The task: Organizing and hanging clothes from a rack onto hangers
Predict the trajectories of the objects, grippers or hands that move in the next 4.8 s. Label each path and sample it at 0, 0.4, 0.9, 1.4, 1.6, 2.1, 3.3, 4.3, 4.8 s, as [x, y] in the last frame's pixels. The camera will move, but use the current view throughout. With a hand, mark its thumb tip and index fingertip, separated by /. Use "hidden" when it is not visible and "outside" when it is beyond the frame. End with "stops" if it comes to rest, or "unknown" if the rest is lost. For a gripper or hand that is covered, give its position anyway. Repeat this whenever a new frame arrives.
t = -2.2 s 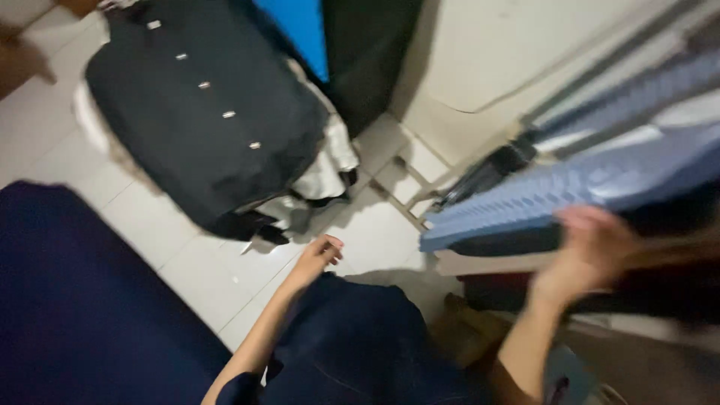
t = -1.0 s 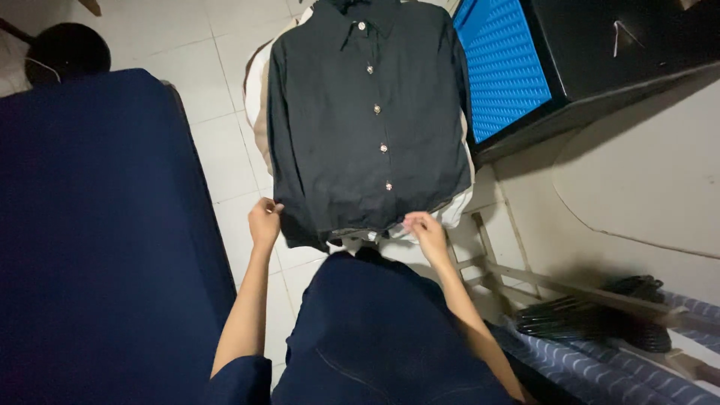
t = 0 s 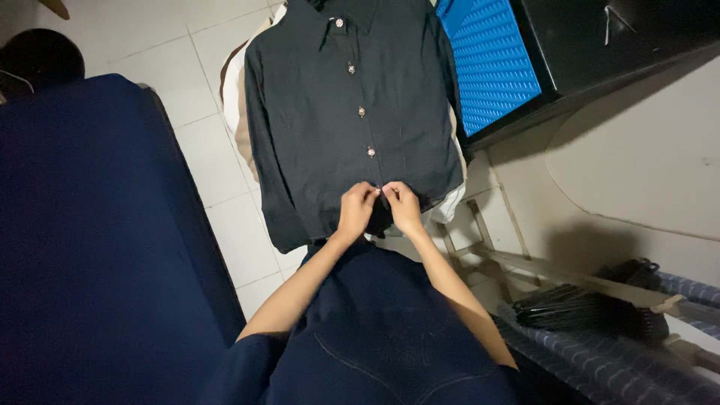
black button-up shirt on a hanger: [354, 118] [355, 116] [356, 112] [356, 111] [356, 110] [354, 105] [354, 105] [352, 93] [357, 102]
left hand: [377, 191]/[376, 193] [382, 190]/[381, 190] [372, 154]/[373, 148] [368, 150]/[368, 151] [370, 151]/[371, 151] [365, 112]/[366, 110] [353, 69]/[353, 69] [339, 33]/[339, 27] [343, 23]/[341, 27]
right hand: [385, 186]/[385, 186] [388, 183]/[390, 184] [379, 153]/[378, 149] [376, 152]/[376, 152] [378, 147]/[380, 149] [373, 116]/[372, 111] [365, 72]/[362, 66] [357, 34]/[356, 30] [351, 32]/[352, 33]

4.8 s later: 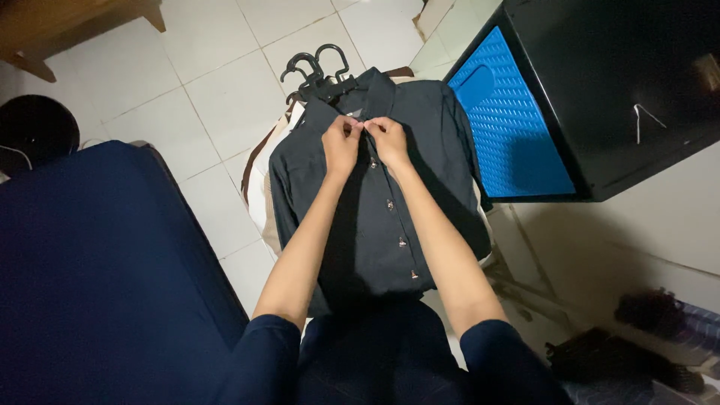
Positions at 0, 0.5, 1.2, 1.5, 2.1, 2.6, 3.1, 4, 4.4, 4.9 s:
left hand: [359, 122]/[357, 124] [355, 132]/[349, 128] [318, 199]/[313, 179] [292, 247]/[270, 240] [252, 274]/[231, 274] [296, 256]/[303, 261] [274, 260]/[278, 265] [269, 246]/[263, 233] [318, 248]/[318, 223] [320, 247]/[320, 221]
right hand: [365, 123]/[365, 121] [376, 132]/[378, 127] [462, 277]/[472, 269] [467, 215]/[479, 207] [462, 256]/[473, 237] [408, 318]/[402, 308] [354, 312]/[354, 316] [371, 291]/[376, 283] [342, 292]/[345, 271] [401, 295]/[414, 289]

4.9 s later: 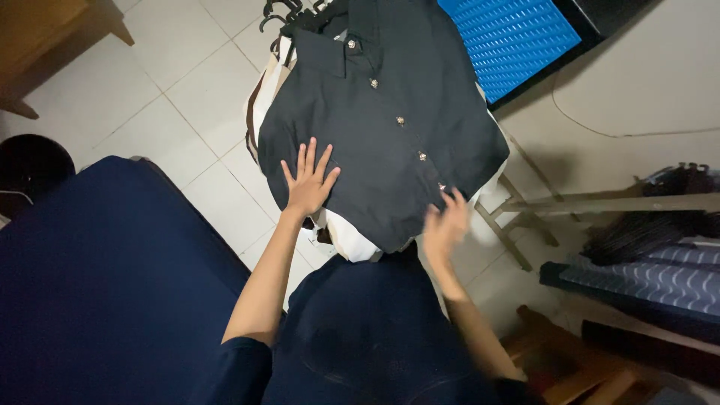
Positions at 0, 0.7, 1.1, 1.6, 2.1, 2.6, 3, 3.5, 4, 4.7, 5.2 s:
left hand: [338, 169]/[332, 147] [340, 169]/[333, 146] [333, 123]/[317, 97] [335, 124]/[317, 102] [336, 123]/[317, 101] [333, 124]/[315, 102] [334, 124]/[316, 102] [338, 132]/[320, 107] [392, 264]/[391, 253] [312, 250]/[316, 244] [302, 162]/[291, 142]
right hand: [429, 207]/[440, 194] [414, 238]/[431, 211] [475, 213]/[486, 199] [413, 94]/[416, 68] [498, 166]/[504, 158] [427, 62]/[438, 33] [489, 144]/[495, 140] [500, 138]/[508, 135] [459, 165]/[469, 151] [310, 201]/[294, 191] [331, 170]/[326, 147]

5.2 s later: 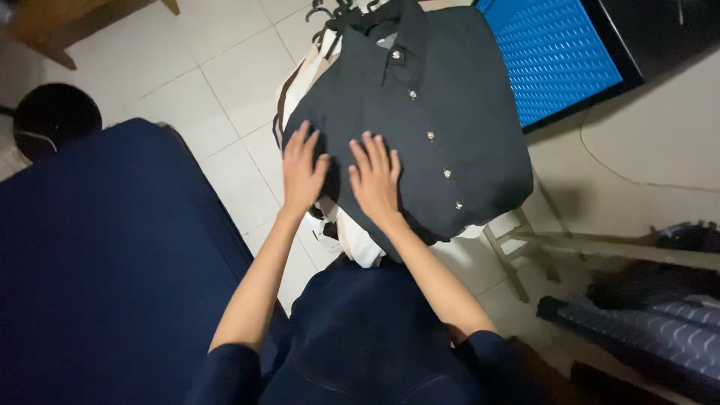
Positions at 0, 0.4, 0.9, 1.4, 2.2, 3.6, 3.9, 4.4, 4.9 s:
left hand: [326, 157]/[320, 136] [357, 151]/[349, 123] [360, 127]/[357, 99] [354, 69]/[345, 73] [359, 45]/[352, 44] [367, 71]/[359, 49] [367, 73]/[360, 50] [398, 131]/[393, 104] [397, 239]/[401, 227]
right hand: [352, 170]/[352, 146] [413, 245]/[432, 219] [418, 178]/[424, 161] [401, 207]/[396, 185] [477, 120]/[485, 98] [460, 70]/[472, 45] [497, 151]/[512, 132] [522, 182]/[542, 165] [479, 184]/[491, 169]

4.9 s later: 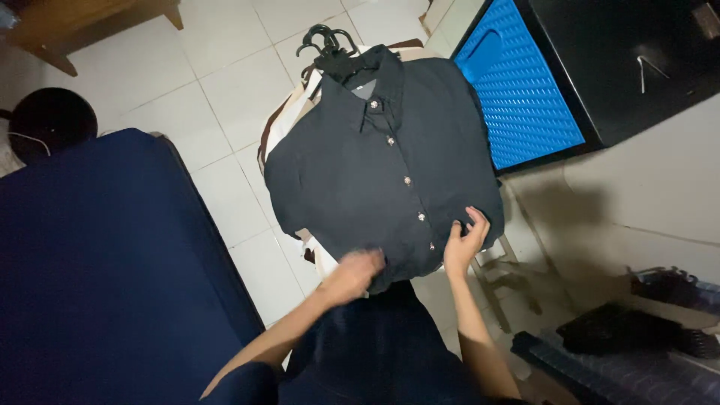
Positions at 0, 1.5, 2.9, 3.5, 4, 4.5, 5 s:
black button-up shirt on a hanger: [390, 171] [382, 175] [396, 181] [368, 207] [352, 253] [348, 259] [315, 241]
left hand: [371, 271]/[377, 260] [258, 281]/[261, 279] [327, 118]/[316, 108] [276, 145]/[275, 145] [237, 197]/[235, 196] [214, 189]/[221, 198] [78, 170]/[80, 198]
right hand: [454, 223]/[465, 210] [305, 180]/[302, 153] [424, 338]/[425, 333] [495, 205]/[540, 182] [459, 196]/[470, 190] [479, 248]/[527, 219] [457, 234]/[460, 222]

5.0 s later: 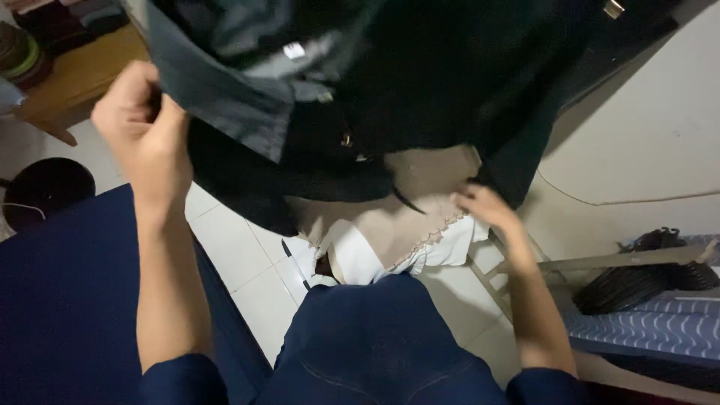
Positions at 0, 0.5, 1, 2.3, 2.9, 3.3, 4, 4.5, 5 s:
black button-up shirt on a hanger: [371, 96] [368, 143] [352, 145] [340, 194] [336, 180] [345, 177] [336, 179] [361, 146] [313, 154]
left hand: [181, 75]/[178, 103] [213, 101]/[209, 114] [179, 110]/[173, 126] [214, 129]/[209, 135] [202, 112]/[198, 120] [212, 121]/[213, 124] [199, 127]/[201, 127] [230, 103]/[226, 107] [154, 148]/[146, 158]
right hand: [461, 196]/[461, 191] [504, 163]/[515, 124] [595, 237]/[596, 236] [493, 230]/[478, 210] [530, 272]/[528, 250] [546, 234]/[573, 202] [477, 205]/[485, 207] [510, 145]/[548, 121] [456, 143]/[465, 137]

